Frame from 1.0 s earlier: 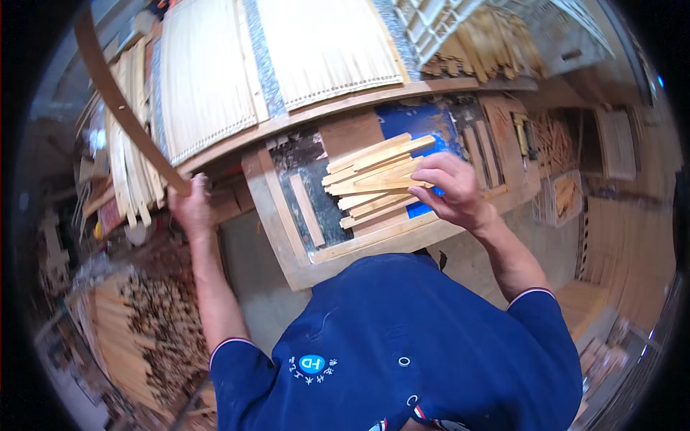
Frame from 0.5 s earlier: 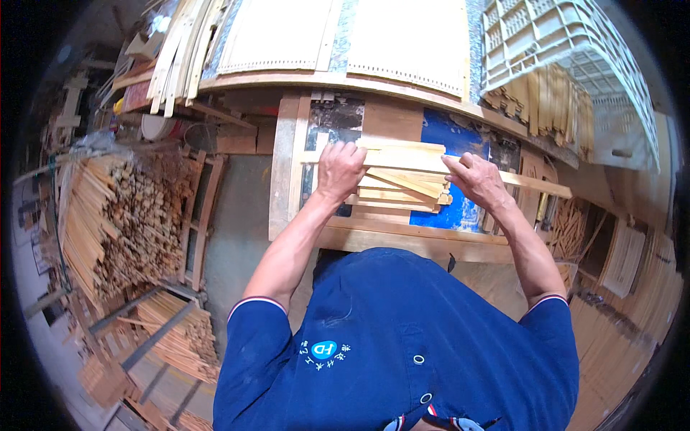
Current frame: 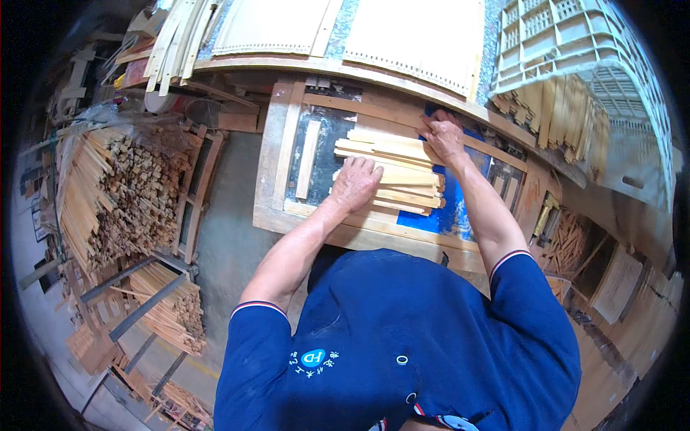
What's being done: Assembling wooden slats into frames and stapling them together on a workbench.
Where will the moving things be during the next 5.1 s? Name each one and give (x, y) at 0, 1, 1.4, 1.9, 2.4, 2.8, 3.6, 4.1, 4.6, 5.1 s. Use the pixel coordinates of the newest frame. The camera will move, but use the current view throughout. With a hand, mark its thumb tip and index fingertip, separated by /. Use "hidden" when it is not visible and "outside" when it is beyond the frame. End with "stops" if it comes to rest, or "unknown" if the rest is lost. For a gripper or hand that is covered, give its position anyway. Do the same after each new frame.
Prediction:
short wooden slat: (395, 179) (302, 142) (298, 140) (298, 159) stops
short wooden slat: (392, 149) (434, 167) (522, 200) (522, 212) (504, 207) (504, 213) (496, 208) stops
yellow pneumatic staple gun: (547, 217) (547, 217) (547, 217) (547, 217) (547, 217) (547, 217) (552, 213) (530, 188) (523, 208) (492, 268)
left hand: (374, 181)/(375, 174) (301, 160)/(294, 154) (306, 176)/(301, 168) (374, 223)/(374, 213) (378, 224)/(376, 214) (376, 223)/(375, 213) (383, 219)/(380, 209) stops
right hand: (418, 130)/(423, 122) (444, 170)/(444, 161) (484, 217)/(490, 205) (487, 219)/(494, 208) (492, 210)/(493, 200) (501, 207)/(501, 195) (544, 211)/(546, 212) (523, 187)/(528, 193) (519, 217)/(523, 216) (497, 278)/(497, 261)

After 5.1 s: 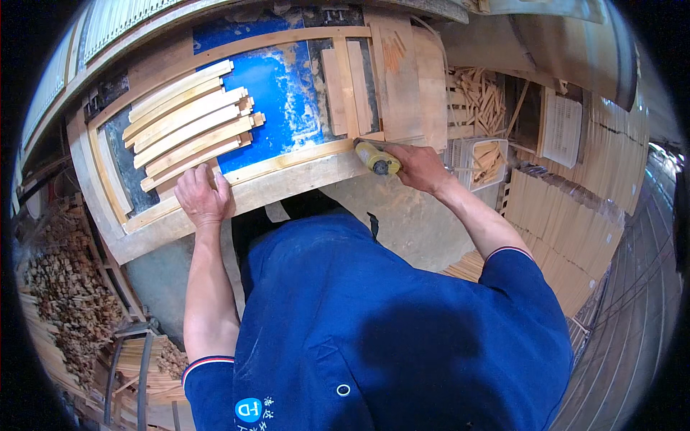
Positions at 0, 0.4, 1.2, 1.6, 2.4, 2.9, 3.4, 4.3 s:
yellow pneumatic staple gun: (382, 159) (379, 152) (101, 104) (103, 104) (148, 222) (148, 221) (324, 98) (428, 57)
left hand: (218, 174)/(206, 166) (217, 173)/(204, 166) (204, 190)/(193, 187) (210, 190)/(199, 189) (234, 186)/(223, 165) (240, 186)/(231, 163) (209, 200)/(197, 188) (193, 201)/(183, 192)
right hand: (398, 168)/(387, 148) (397, 161)/(386, 142) (105, 108)/(111, 100) (104, 109)/(111, 101) (158, 226)/(144, 213) (158, 225)/(144, 210) (334, 118)/(336, 94) (413, 65)/(421, 54)

